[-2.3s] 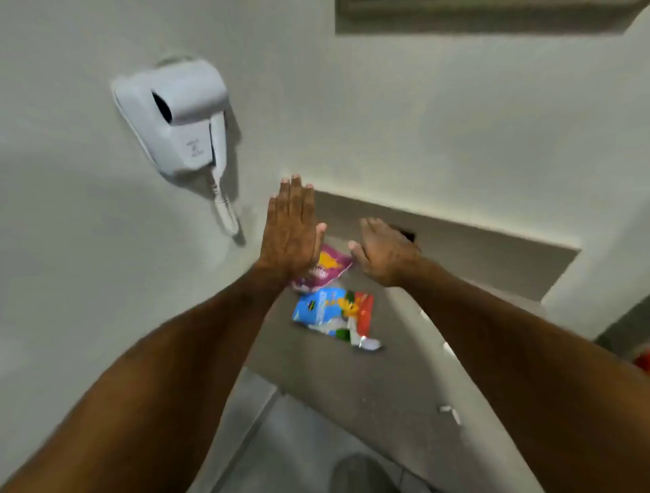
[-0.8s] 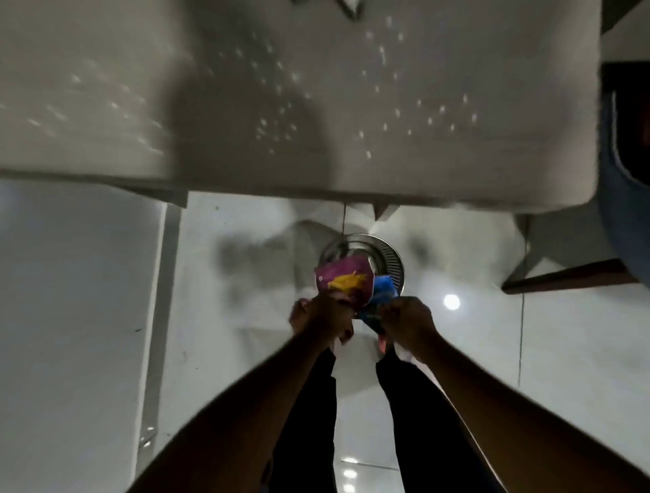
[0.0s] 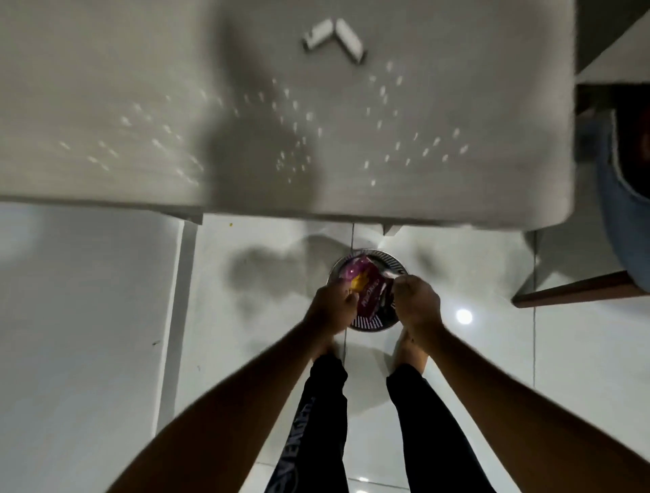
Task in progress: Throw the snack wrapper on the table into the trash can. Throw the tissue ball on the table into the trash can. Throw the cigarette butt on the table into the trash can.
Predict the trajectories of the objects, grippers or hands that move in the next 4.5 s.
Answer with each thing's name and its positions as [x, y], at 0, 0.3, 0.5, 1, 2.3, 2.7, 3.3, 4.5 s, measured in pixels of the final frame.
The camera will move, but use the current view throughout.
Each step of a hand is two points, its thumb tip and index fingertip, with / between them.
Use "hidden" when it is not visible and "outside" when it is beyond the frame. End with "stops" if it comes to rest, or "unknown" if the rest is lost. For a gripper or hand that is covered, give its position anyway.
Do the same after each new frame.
purple snack wrapper: [362, 283] [361, 297] stops
small white tissue ball: hidden outside outside outside [345, 276] [350, 272] stops
large white tissue ball: hidden outside outside outside [372, 291] [370, 269] stops
left hand: [355, 293]/[352, 290] [368, 341]/[377, 341] outside/[237, 15] outside [360, 293]/[355, 288] [372, 290]/[363, 320] [291, 17]/[294, 39] [354, 307]/[354, 309]
right hand: [402, 277]/[390, 286] [398, 302]/[388, 317] outside outside [399, 300]/[388, 293] [417, 314]/[412, 302] [351, 47]/[364, 38] [399, 313]/[396, 316]

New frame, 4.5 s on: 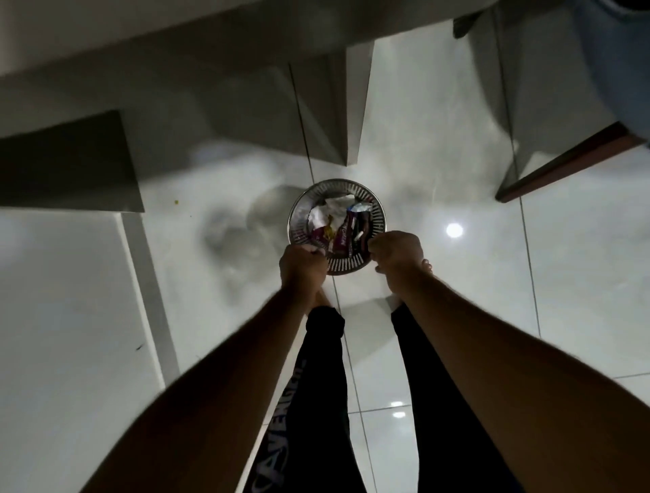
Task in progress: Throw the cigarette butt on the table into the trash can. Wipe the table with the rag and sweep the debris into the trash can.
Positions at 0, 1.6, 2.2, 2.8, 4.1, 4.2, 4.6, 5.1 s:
red-orange rag: hidden hidden [477, 192] [369, 238] [259, 81] hidden hidden outside
metal mesh trash can: [336, 226] [336, 226] [336, 226] [337, 226] [252, 289] [238, 303] [60, 350] [26, 398]

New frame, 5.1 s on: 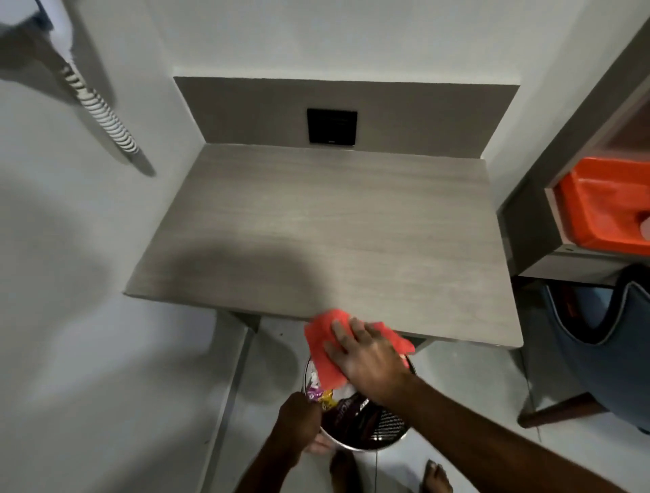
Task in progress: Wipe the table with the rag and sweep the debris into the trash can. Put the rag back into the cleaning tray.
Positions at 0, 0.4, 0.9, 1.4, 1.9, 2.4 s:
red-orange rag: [345, 344] [413, 402] [440, 429] [428, 415] [605, 388] outside
metal mesh trash can: [359, 405] [394, 423] [412, 430] [418, 429] [418, 429] hidden
left hand: [321, 405]/[331, 416] [370, 425]/[368, 438] [391, 433]/[388, 440] [427, 392]/[423, 408] [629, 378]/outside outside
right hand: [352, 374]/[338, 355] [420, 417]/[414, 394] [453, 452]/[447, 420] [438, 428]/[441, 401] [619, 431]/[614, 372] outside

